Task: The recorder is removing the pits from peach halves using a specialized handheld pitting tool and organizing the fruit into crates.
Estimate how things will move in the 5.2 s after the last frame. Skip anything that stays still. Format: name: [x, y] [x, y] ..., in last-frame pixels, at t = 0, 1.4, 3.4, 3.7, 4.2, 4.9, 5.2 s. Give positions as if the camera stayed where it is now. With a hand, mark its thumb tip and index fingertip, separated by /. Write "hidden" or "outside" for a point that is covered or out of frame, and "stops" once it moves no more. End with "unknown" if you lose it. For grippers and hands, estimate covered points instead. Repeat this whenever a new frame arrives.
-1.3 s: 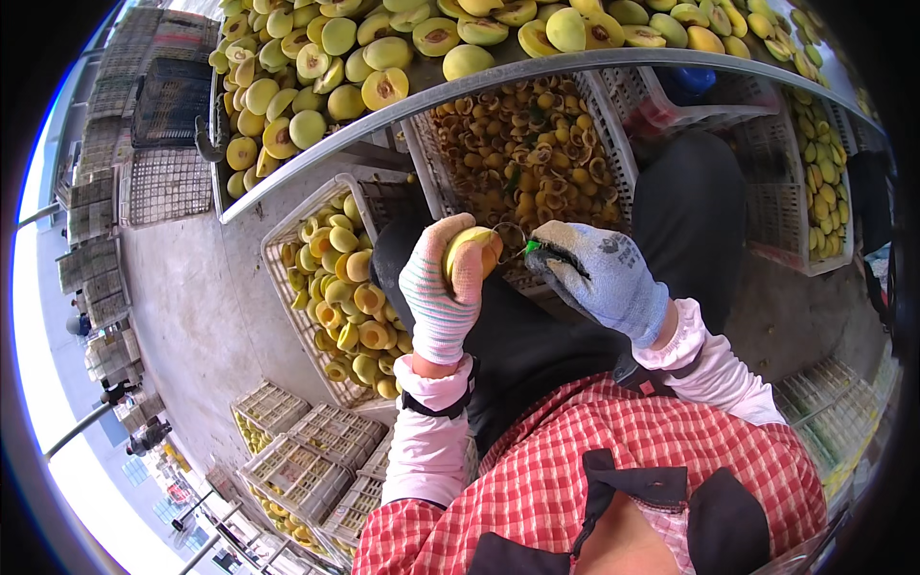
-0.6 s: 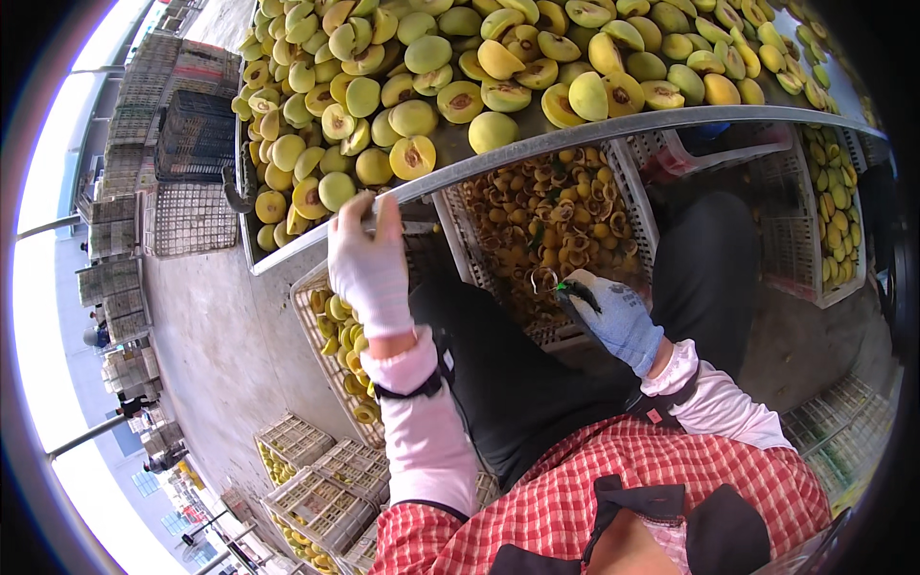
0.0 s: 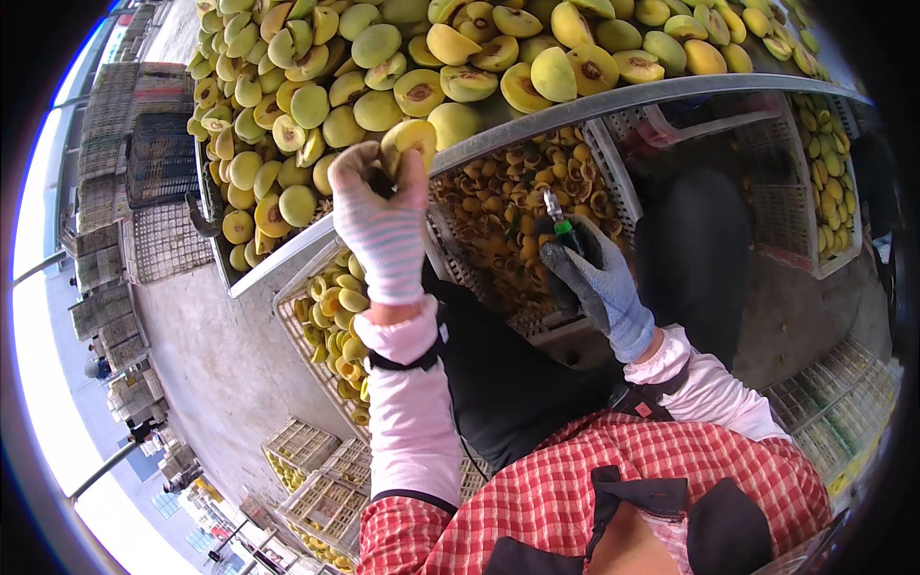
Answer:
green-collared pitting tool: [562, 227] [553, 298] [552, 316] [548, 328] [555, 314] [563, 317] [577, 323]
yellow-green peach half: hidden hidden [521, 305] [525, 327] [529, 300] [534, 304] [542, 308]
left hand: [408, 148]/[373, 146] [365, 236]/[333, 240] [497, 307]/[506, 267] [501, 307]/[513, 279] [524, 284]/[527, 275] [529, 288]/[529, 276] [524, 292]/[540, 279]
right hand: [544, 244]/[541, 237] [563, 277]/[553, 323] [550, 334]/[547, 309] [548, 335]/[552, 308] [551, 324]/[548, 302] [557, 328]/[552, 304] [573, 340]/[569, 302]

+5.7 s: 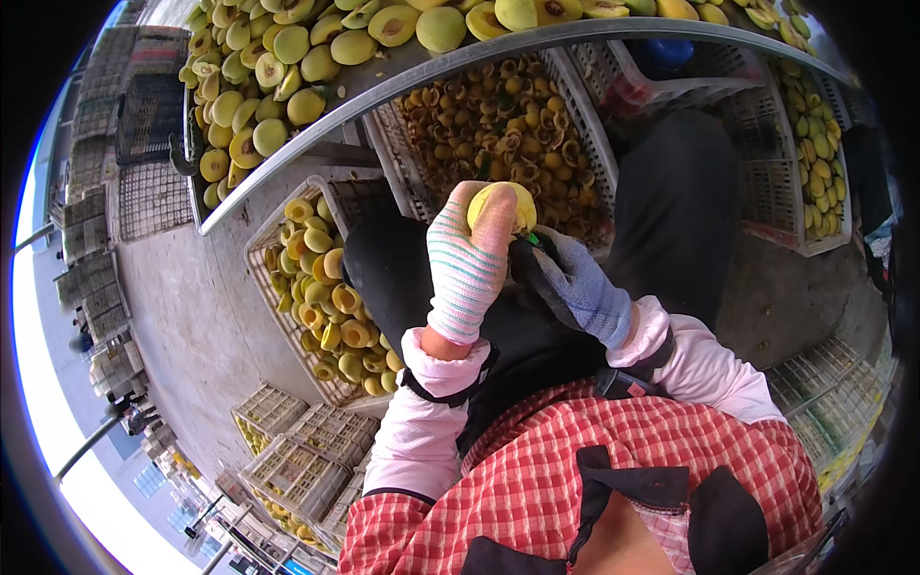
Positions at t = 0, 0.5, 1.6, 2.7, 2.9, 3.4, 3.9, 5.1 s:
green-collared pitting tool: [530, 239] [529, 249] [531, 292] [530, 262] [545, 241] [518, 223] [468, 191] [515, 195]
yellow-green peach half: [502, 211] [507, 219] [513, 242] [326, 315] [267, 302] hidden hidden hidden
yellow-green peach half: [269, 137] [269, 137] [269, 137] [269, 137] [269, 137] [271, 133] [416, 156] [455, 219]
left hand: [502, 189]/[505, 188] [512, 197]/[511, 199] [529, 234]/[523, 209] [304, 308]/[321, 287] [264, 290]/[258, 291] [294, 129]/[259, 138] [393, 179]/[422, 126] [444, 192]/[461, 189]
right hand: [519, 250]/[513, 238] [527, 243]/[530, 276] [533, 264]/[539, 309] [546, 235]/[537, 276] [548, 227]/[534, 266] [523, 214]/[521, 250] [464, 195]/[467, 187] [498, 227]/[504, 196]

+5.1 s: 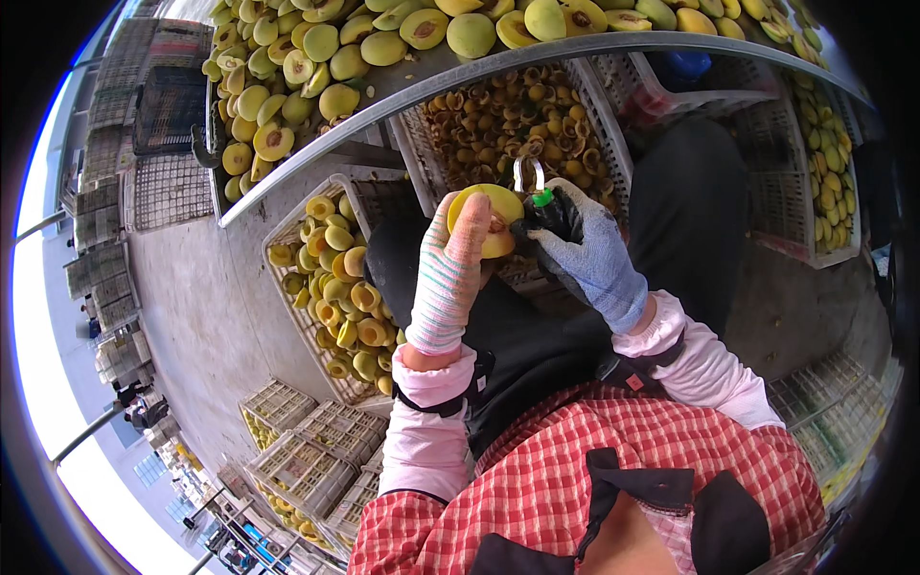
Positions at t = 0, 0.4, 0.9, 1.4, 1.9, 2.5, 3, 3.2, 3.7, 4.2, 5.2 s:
green-collared pitting tool: [542, 200] [558, 224] [526, 254] [535, 261] [526, 287] [529, 265] [517, 230] [515, 221] [537, 198] [525, 198] [526, 262]
yellow-green peach half: [486, 220] [510, 229] [488, 231] [500, 238] [493, 251] [323, 293] hidden hidden hidden hidden hidden
yellow peach half: [273, 141] [273, 141] [273, 141] [273, 141] [273, 141] [273, 141] [275, 138] [278, 137] [349, 121] [481, 224] [494, 238]
left hand: [477, 193]/[490, 191] [518, 211]/[508, 194] [464, 229]/[467, 205] [488, 219]/[485, 200] [504, 230]/[506, 215] [318, 278]/[325, 265] [301, 134]/[272, 132] [291, 134]/[260, 140] [374, 126]/[345, 102] [471, 205]/[483, 186] [470, 230]/[470, 212]
right hand: [525, 231]/[531, 200] [530, 249]/[532, 228] [520, 263]/[525, 248] [524, 260]/[512, 255] [528, 257]/[532, 307] [539, 238]/[532, 281] [529, 218]/[518, 261] [522, 211]/[516, 256] [523, 208]/[524, 212] [513, 217]/[515, 197] [516, 266]/[514, 261]

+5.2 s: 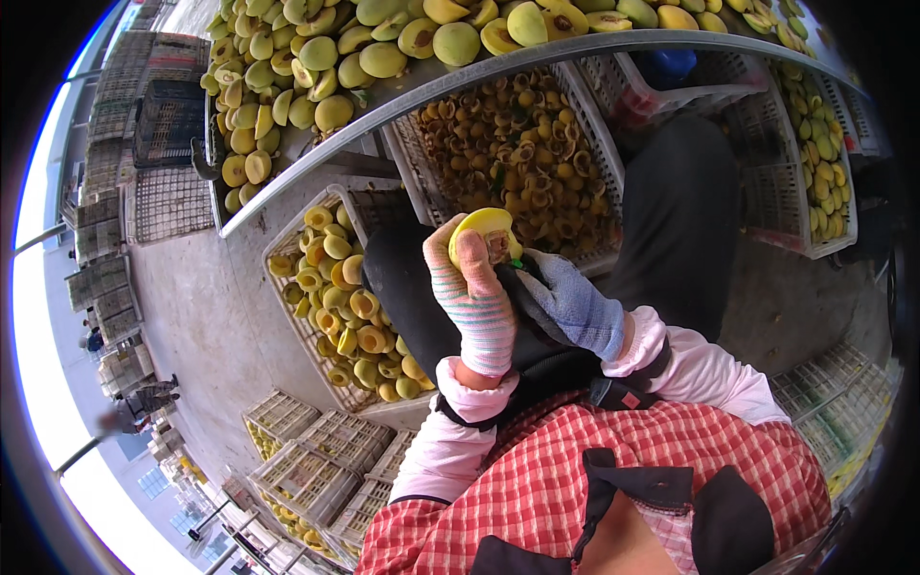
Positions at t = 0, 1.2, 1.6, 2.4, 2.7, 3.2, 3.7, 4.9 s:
green-collared pitting tool: [517, 263] [530, 237] [520, 214] [510, 249] [529, 272] [520, 257] [553, 250] [532, 220]
yellow peach half: [333, 114] [333, 114] [313, 115] [482, 227] [514, 231] [456, 236] [432, 234] hidden
left hand: [460, 232]/[461, 216] [308, 213]/[295, 214] [340, 103]/[311, 103] [466, 213]/[486, 196] [491, 209]/[527, 201] [423, 218]/[468, 196] [403, 232]/[428, 210] [333, 84]/[310, 76]
right hand: [508, 267]/[506, 263] [538, 224]/[520, 258] [529, 207]/[508, 221] [507, 258]/[502, 240] [538, 254]/[532, 300] [517, 274]/[505, 257] [556, 232]/[549, 274] [529, 207]/[526, 244]

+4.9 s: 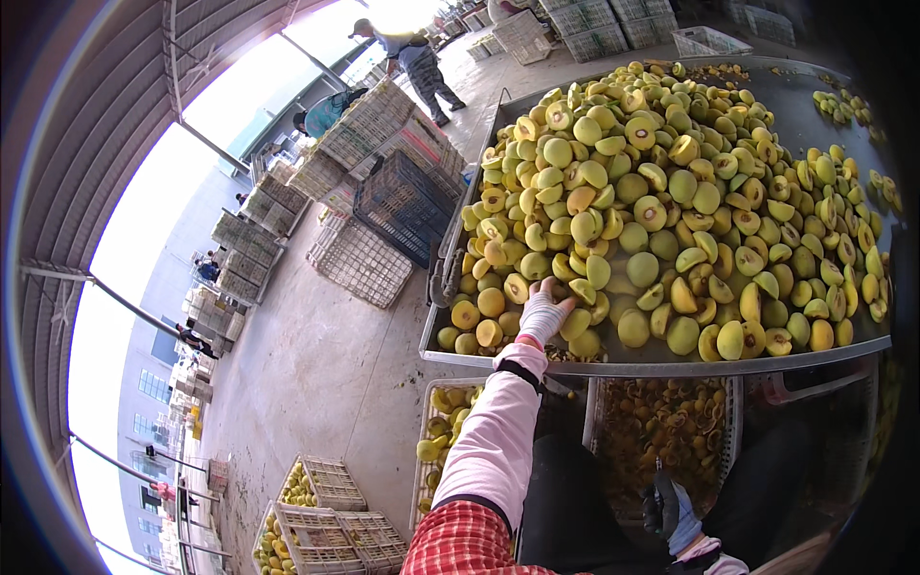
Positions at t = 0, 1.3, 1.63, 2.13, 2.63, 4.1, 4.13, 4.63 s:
green-collared pitting tool: [660, 477] [668, 500] [657, 517] [656, 519] [683, 510] [677, 462] [670, 466] [644, 514]
yellow peach half: hidden hidden hidden hidden hidden [651, 465] [643, 471] [640, 494]
left hand: [567, 298]/[549, 276] [625, 477]/[645, 462] [633, 483]/[648, 467] [654, 482]/[659, 476] [634, 482]/[649, 486] [635, 464]/[641, 442] [634, 468]/[642, 443] [630, 473]/[646, 467]
right hand: [664, 468]/[646, 492] [658, 510]/[668, 499] [650, 524]/[661, 510] [649, 528]/[654, 510] [702, 494]/[682, 523] [658, 472]/[652, 472] [659, 471]/[654, 472] [641, 523]/[647, 515]

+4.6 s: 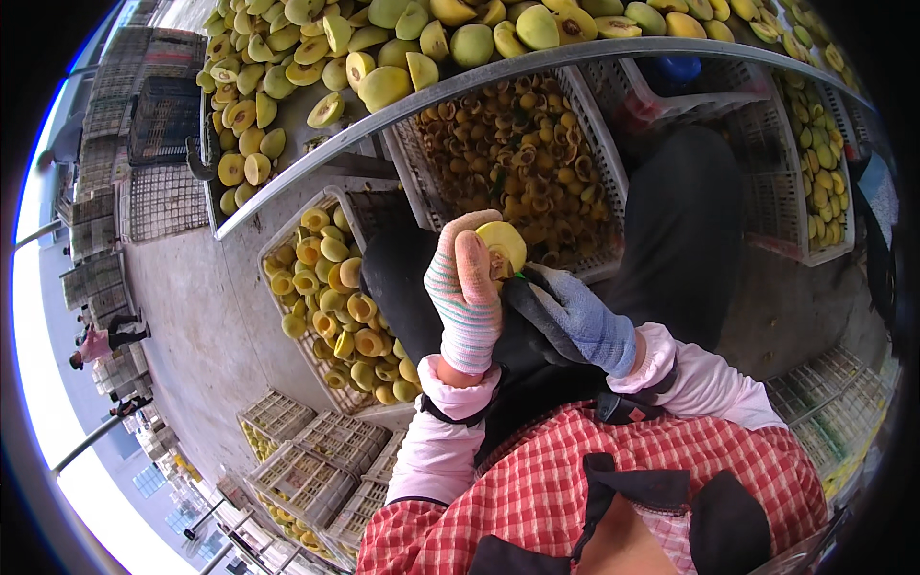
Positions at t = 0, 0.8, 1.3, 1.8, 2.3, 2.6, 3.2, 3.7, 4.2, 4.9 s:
green-collared pitting tool: [517, 277] [521, 247] [519, 198] [506, 254] [536, 243] [521, 225] [537, 179] [529, 251] [566, 221] [542, 202]
yellow-green peach half: [384, 88] [384, 88] [414, 152] [490, 223] hidden hidden hidden hidden hidden hidden
yellow-green peach half: [421, 70] [421, 70] [421, 70] [421, 70] [421, 70] [399, 60] [494, 183] [503, 223] [333, 263] hidden
left hand: [463, 226]/[489, 212] [328, 208]/[309, 207] [423, 135]/[406, 121] [452, 198]/[480, 198] [334, 277]/[321, 283] [424, 92]/[378, 90] [460, 192]/[478, 182] [480, 209]/[493, 196] [342, 265]/[329, 264] [396, 95]/[361, 90]
right hand: [517, 293]/[524, 278] [534, 233]/[522, 269] [511, 205]/[511, 226] [507, 261]/[496, 262] [546, 224]/[544, 267] [529, 214]/[519, 260] [524, 201]/[524, 187] [521, 273]/[520, 248] [573, 206]/[569, 245] [553, 191]/[531, 227]

